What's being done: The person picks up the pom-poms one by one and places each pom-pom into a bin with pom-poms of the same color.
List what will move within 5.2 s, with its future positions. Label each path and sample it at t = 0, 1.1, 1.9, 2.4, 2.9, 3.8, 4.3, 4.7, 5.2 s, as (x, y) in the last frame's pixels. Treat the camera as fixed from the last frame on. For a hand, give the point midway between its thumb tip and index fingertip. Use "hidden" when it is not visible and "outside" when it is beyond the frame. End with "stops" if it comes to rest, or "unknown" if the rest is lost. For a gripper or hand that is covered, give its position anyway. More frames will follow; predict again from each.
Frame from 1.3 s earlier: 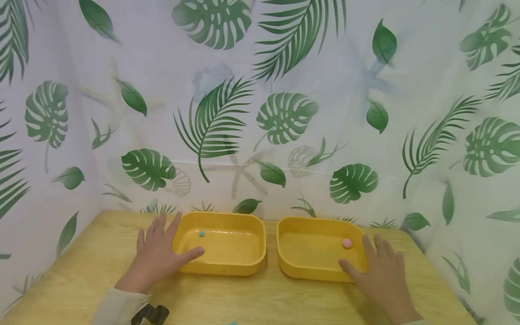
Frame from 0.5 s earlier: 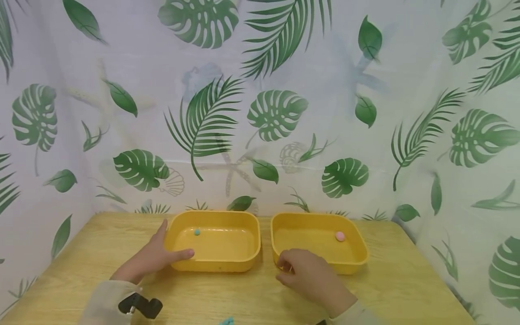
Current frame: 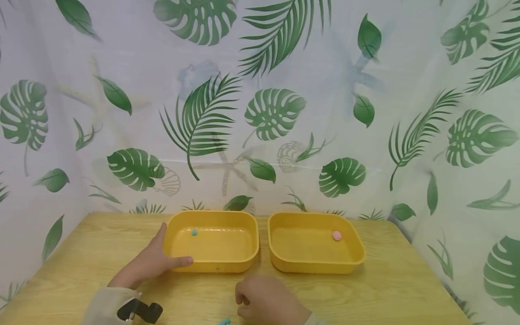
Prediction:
small teal pom-pom: (227, 321) hidden hidden (242, 285) (258, 262) (273, 244) hidden hidden hidden
right hand: (251, 297) (242, 310) (244, 294) (251, 277) (266, 254) (280, 237) (268, 228) (249, 220) (241, 225)

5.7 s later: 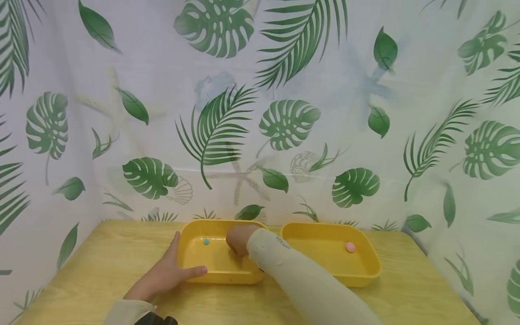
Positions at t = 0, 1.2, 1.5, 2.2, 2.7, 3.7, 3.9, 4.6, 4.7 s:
small teal pom-pom: outside outside outside hidden hidden (249, 305) (251, 300) (267, 279) (269, 277)
right hand: (252, 244) (271, 287) (256, 310) outside (250, 323) (253, 293) (258, 291) (272, 273) (273, 272)

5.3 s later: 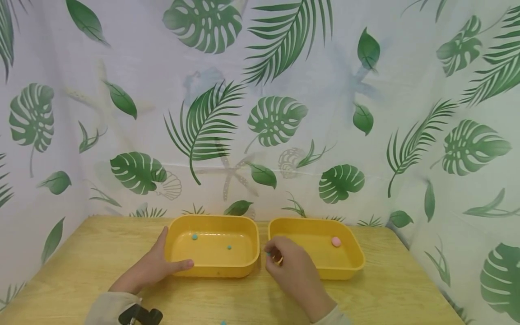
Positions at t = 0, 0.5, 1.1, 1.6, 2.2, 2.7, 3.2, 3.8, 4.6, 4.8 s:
small teal pom-pom: (267, 254) (276, 248) (278, 247) (279, 247) hidden hidden hidden hidden (238, 242) (238, 242)
right hand: (275, 247) (282, 242) (284, 241) (284, 240) (276, 227) (251, 216) (243, 223) (242, 233) (263, 234) (273, 246)

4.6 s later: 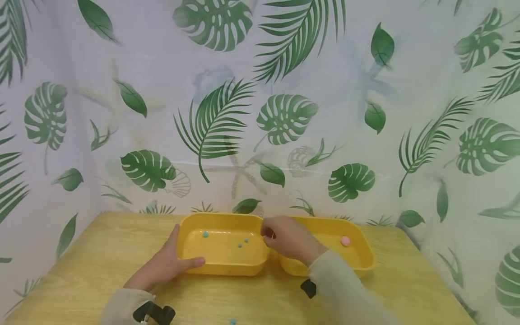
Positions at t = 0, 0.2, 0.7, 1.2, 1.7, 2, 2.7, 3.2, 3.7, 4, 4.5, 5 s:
small teal pom-pom: (232, 321) (232, 321) (232, 321) (232, 321) (232, 321) (232, 321) hidden hidden hidden hidden (249, 292) (251, 285)
right hand: (272, 233) (282, 245) (278, 268) (251, 307) (243, 316) (243, 313) (246, 311) (246, 312) (251, 298) (254, 291) (257, 283) (259, 279)

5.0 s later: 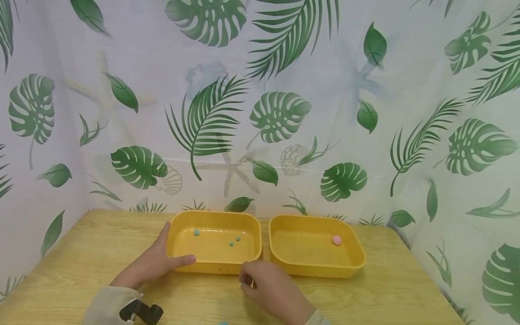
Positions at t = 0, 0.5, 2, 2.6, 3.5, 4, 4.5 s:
right hand: (250, 277) (258, 269) (276, 252) (276, 250) (264, 228) (250, 218) (242, 226)

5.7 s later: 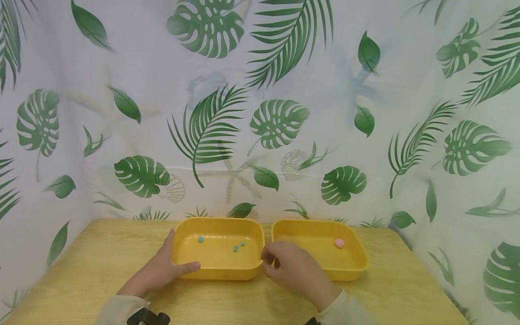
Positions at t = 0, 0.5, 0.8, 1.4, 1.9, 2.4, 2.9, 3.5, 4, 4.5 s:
right hand: (271, 256) (263, 281) (258, 291) (242, 320) (243, 321) (238, 324) (245, 323) (247, 317) (251, 309) (257, 283)

